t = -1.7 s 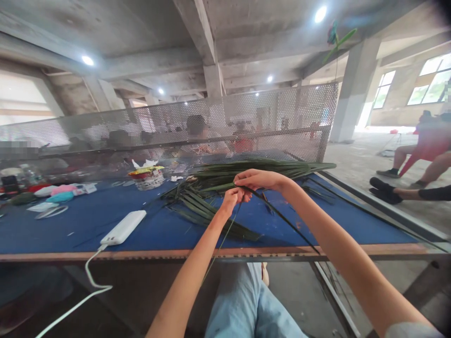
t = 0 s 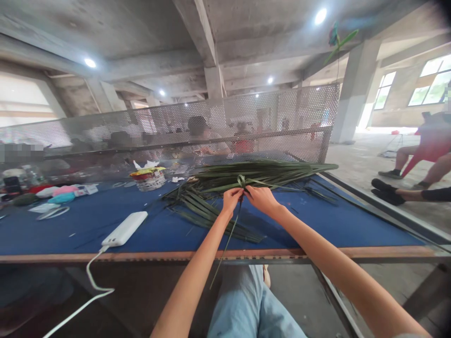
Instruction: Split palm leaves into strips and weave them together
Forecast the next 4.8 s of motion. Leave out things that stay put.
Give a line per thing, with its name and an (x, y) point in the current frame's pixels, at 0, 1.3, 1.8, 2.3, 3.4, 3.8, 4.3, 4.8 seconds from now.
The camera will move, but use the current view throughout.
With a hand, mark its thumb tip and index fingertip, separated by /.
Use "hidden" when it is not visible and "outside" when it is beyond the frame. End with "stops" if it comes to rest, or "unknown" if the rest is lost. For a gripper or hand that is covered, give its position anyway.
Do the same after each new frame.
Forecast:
right hand: (246, 192)/(247, 192) (246, 182)/(250, 199) (242, 184)/(251, 198) (237, 194)/(244, 208) (239, 190)/(243, 203) (244, 189)/(246, 191) (244, 189)/(247, 193) (241, 192)/(244, 197)

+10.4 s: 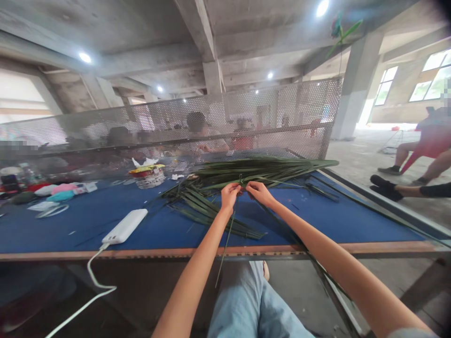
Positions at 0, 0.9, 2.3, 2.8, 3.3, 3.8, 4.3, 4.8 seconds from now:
right hand: (246, 187)/(249, 193) (246, 184)/(246, 187) (248, 183)/(245, 186) (247, 183)/(243, 184) (241, 190)/(245, 196) (242, 191)/(246, 199) (242, 191)/(245, 199) (247, 183)/(245, 185)

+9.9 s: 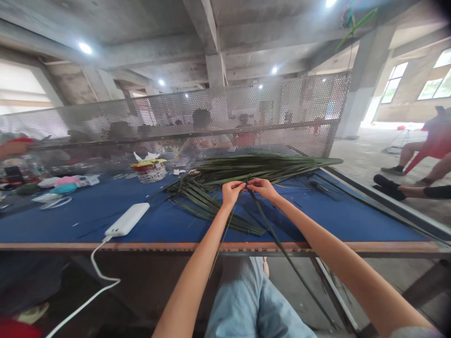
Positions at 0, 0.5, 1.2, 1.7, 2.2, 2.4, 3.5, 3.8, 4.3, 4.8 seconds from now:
left hand: (247, 183)/(246, 184) (246, 182)/(245, 183) (245, 182)/(246, 180) (245, 182)/(247, 179) (244, 180)/(243, 180) (244, 180)/(243, 179) (253, 190)/(252, 191) stops

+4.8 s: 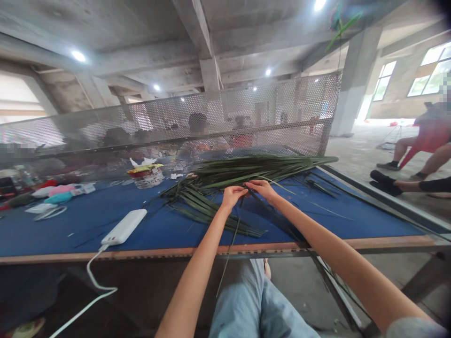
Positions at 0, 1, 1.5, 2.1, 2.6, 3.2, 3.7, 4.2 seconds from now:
left hand: (250, 190)/(248, 191) (253, 192)/(251, 194) (241, 184)/(240, 187) (245, 185)/(245, 188) (249, 187)/(249, 189) (248, 188)/(248, 191) (243, 184)/(242, 186) (244, 185)/(243, 188)
right hand: (246, 184)/(244, 186) (263, 169)/(262, 172) (253, 182)/(251, 180) (252, 182)/(257, 184) (246, 184)/(250, 189) (247, 183)/(247, 184) (247, 188)/(245, 191) (245, 189)/(244, 193)

